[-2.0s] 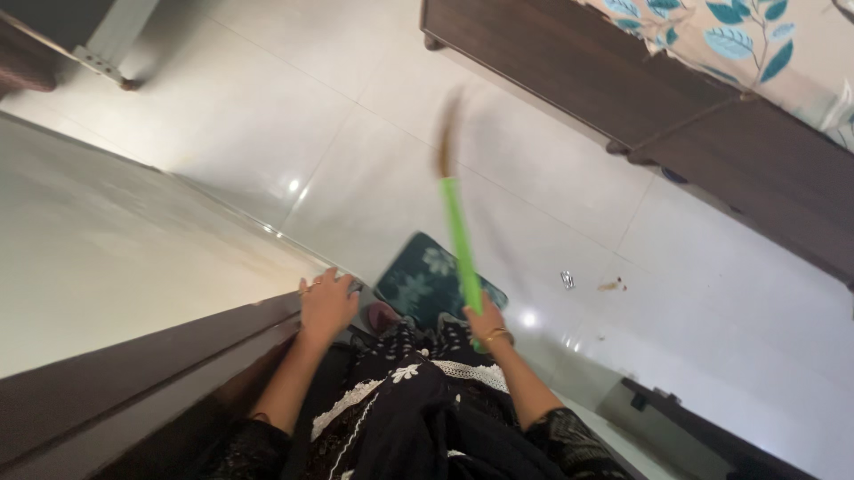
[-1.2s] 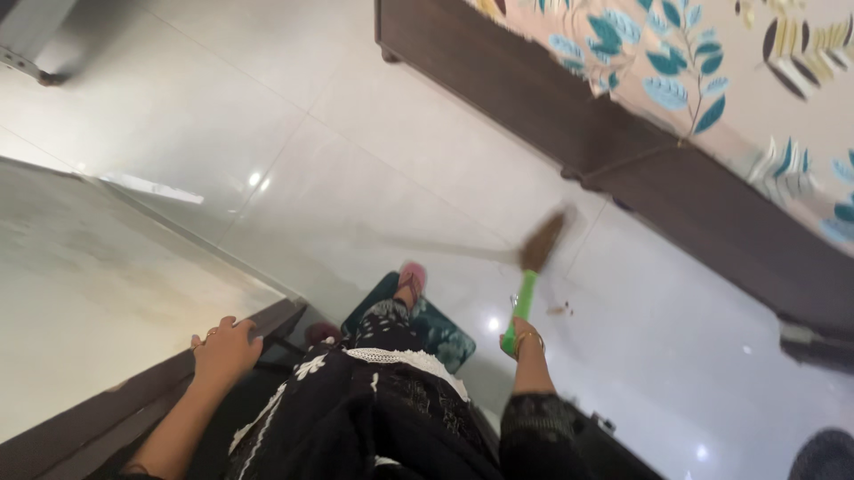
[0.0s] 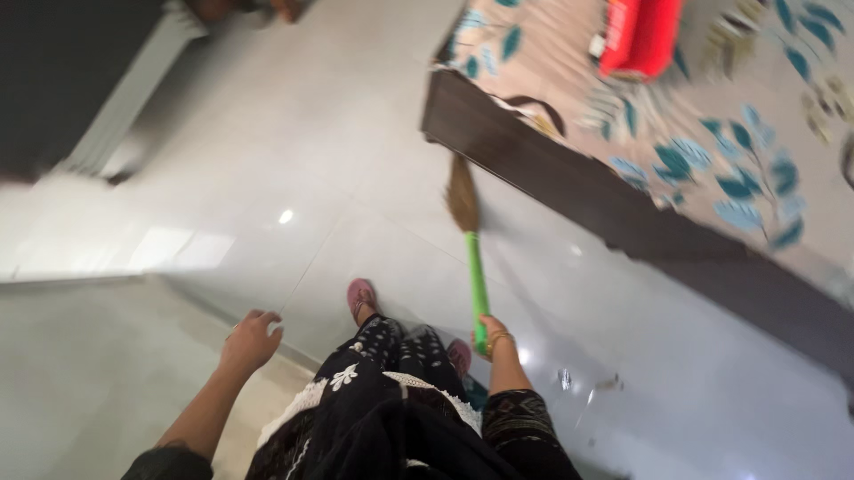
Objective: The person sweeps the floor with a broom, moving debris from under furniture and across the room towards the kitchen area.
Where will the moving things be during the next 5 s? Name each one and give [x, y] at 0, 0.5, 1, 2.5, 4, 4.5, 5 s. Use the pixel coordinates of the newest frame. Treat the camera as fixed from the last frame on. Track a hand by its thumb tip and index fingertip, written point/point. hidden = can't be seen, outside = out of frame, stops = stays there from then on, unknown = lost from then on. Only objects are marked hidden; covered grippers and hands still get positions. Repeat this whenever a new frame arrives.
green-handled grass broom: [474, 251] [504, 254] [625, 357] [621, 415] [809, 397] [832, 431] outside
left hand: [279, 330]/[278, 319] [338, 283]/[340, 275] [385, 335]/[388, 325] [516, 332]/[516, 329] [731, 253]/[730, 253] [812, 289]/[806, 288] outside
right hand: [478, 310]/[474, 317] [494, 315]/[497, 309] [577, 412]/[586, 405] outside [736, 412]/[741, 423] [793, 451]/[784, 454] [809, 422]/[809, 428]

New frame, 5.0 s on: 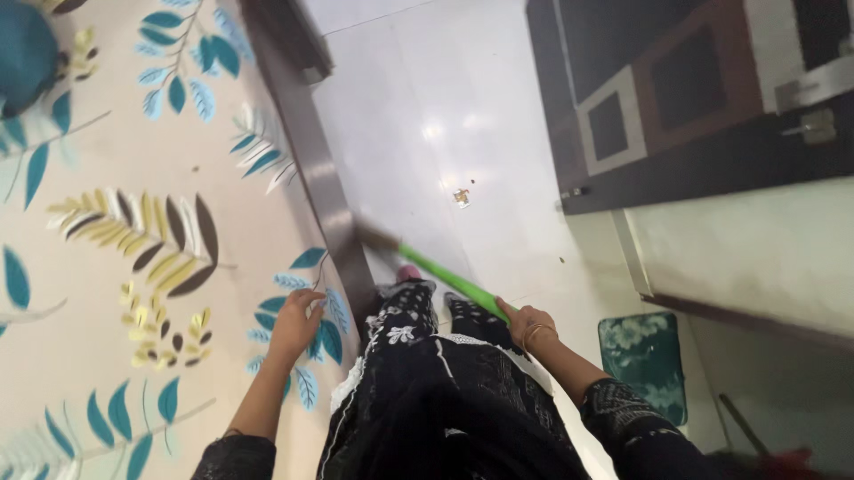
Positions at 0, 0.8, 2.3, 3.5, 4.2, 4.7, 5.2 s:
green-handled grass broom: [427, 265] [531, 236] [465, 293] [671, 472] outside [606, 357] [471, 277]
left hand: [318, 308]/[321, 297] [399, 273]/[405, 269] [368, 264]/[378, 259] [483, 330]/[489, 326] [540, 365]/[539, 358] [472, 369]/[474, 360] [412, 319]/[418, 312]
right hand: [507, 326]/[498, 297] [526, 414]/[548, 389] [439, 344]/[441, 342] outside outside outside/[615, 474] [463, 335]/[464, 338]

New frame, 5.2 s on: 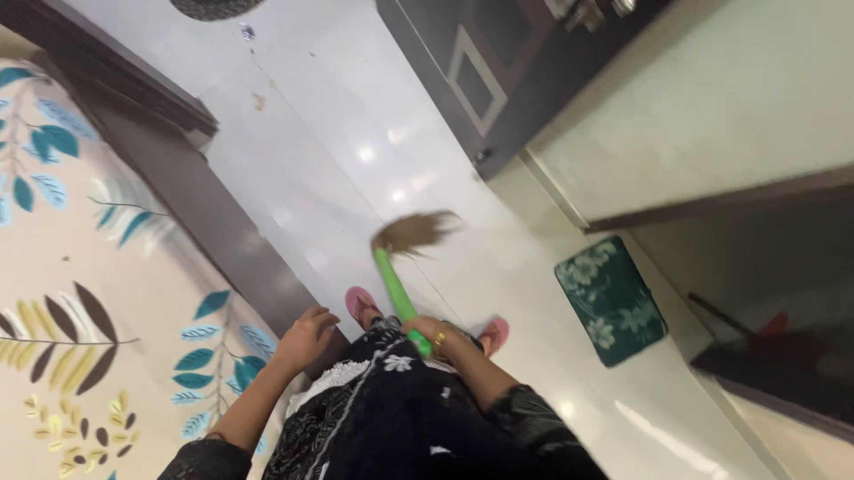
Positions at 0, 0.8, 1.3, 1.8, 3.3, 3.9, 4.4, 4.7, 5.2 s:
green-handled grass broom: [387, 271] [550, 273] [566, 249] [492, 180] [461, 237] [325, 124] [363, 211] [335, 125] [321, 144]
dark door with square pattern: [507, 67] [507, 67] outside outside outside outside stops
left hand: [330, 329]/[336, 321] [571, 83]/[555, 8] outside [449, 57]/[394, 12] [410, 192]/[397, 178] [228, 282]/[227, 276] [313, 224]/[294, 226] [373, 239]/[363, 241] [483, 272]/[478, 276]
right hand: [398, 328]/[401, 331] [531, 362]/[541, 355] [582, 295]/[582, 308] [525, 233]/[528, 226] [459, 261]/[465, 269] [399, 219]/[408, 219] [421, 145]/[396, 142] [409, 86]/[404, 81] [426, 118]/[415, 109]

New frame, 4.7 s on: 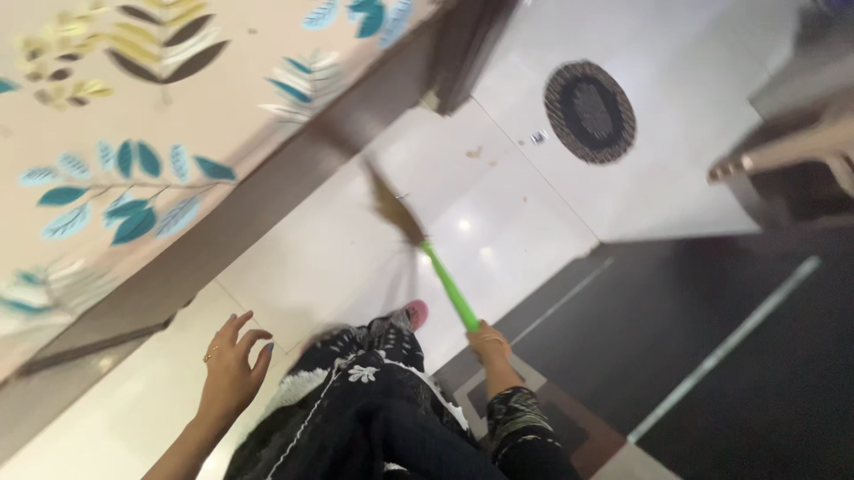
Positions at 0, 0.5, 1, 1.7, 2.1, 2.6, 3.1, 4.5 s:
green-handled grass broom: [431, 256] [400, 253] [268, 432] [512, 236] [467, 210] [532, 181] [489, 137] hidden
small silver foil wrapper: [538, 137] [538, 137] [538, 137] [538, 137] [538, 137] [582, 147] [544, 257] [544, 257]
small tan scrap: [474, 152] [474, 152] [474, 152] [541, 186] [584, 188] stops
left hand: [271, 348]/[269, 337] [247, 470]/[241, 465] outside [316, 368]/[311, 357] [379, 317]/[377, 304] [373, 214]/[377, 200] [347, 84]/[356, 74] outside
right hand: [472, 332]/[481, 322] [435, 359]/[449, 342] [360, 419]/[339, 398] [504, 303]/[513, 295] [491, 272]/[502, 252] [482, 246]/[506, 243] [471, 177]/[472, 188] unknown

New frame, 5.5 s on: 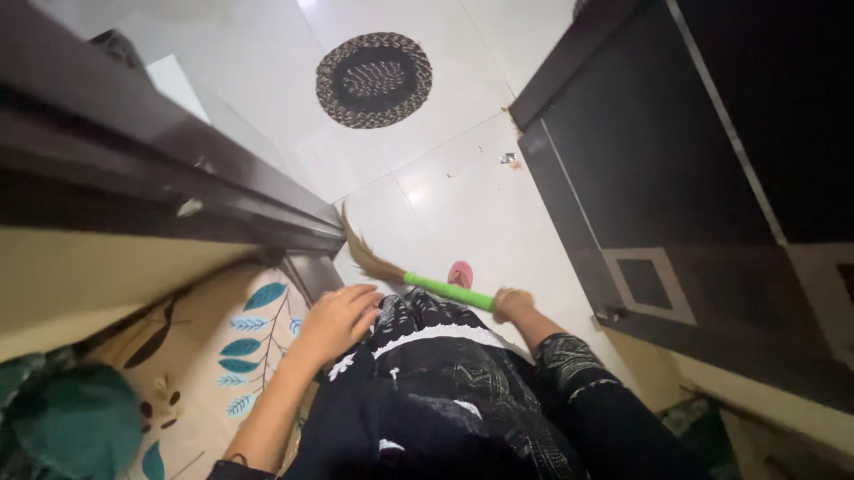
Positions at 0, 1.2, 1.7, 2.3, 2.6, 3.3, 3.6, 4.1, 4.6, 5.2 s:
green-handled grass broom: [420, 281] [551, 306] [497, 161] [491, 185] [481, 95] [453, 110] [410, 153] [395, 20] [347, 99] outside
left hand: [376, 314]/[377, 297] [493, 238]/[505, 223] [438, 81]/[451, 68] outside outside outside outside outside outside outside
right hand: [501, 319]/[502, 306] [537, 349]/[536, 357] [474, 195]/[473, 201] [463, 217]/[464, 228] [450, 130]/[453, 143] [344, 157]/[384, 174] [347, 144]/[367, 164] [347, 76]/[376, 79] [261, 72]/[278, 99] outside/[271, 14]

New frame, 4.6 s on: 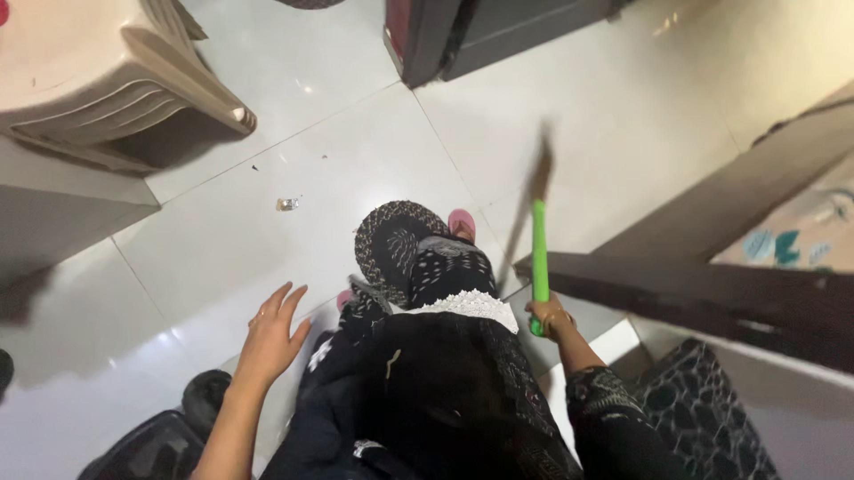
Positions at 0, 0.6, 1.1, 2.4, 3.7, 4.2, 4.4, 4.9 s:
green-handled grass broom: [539, 227] [396, 249] [341, 286] [416, 113] outside outside outside outside
left hand: [308, 323]/[301, 288] [292, 350]/[294, 319] [296, 317]/[295, 289] [397, 276]/[375, 260] outside outside outside outside
right hand: [525, 306]/[535, 292] [411, 323]/[419, 314] [449, 338]/[432, 303] [535, 159]/[519, 135] outside outside unknown

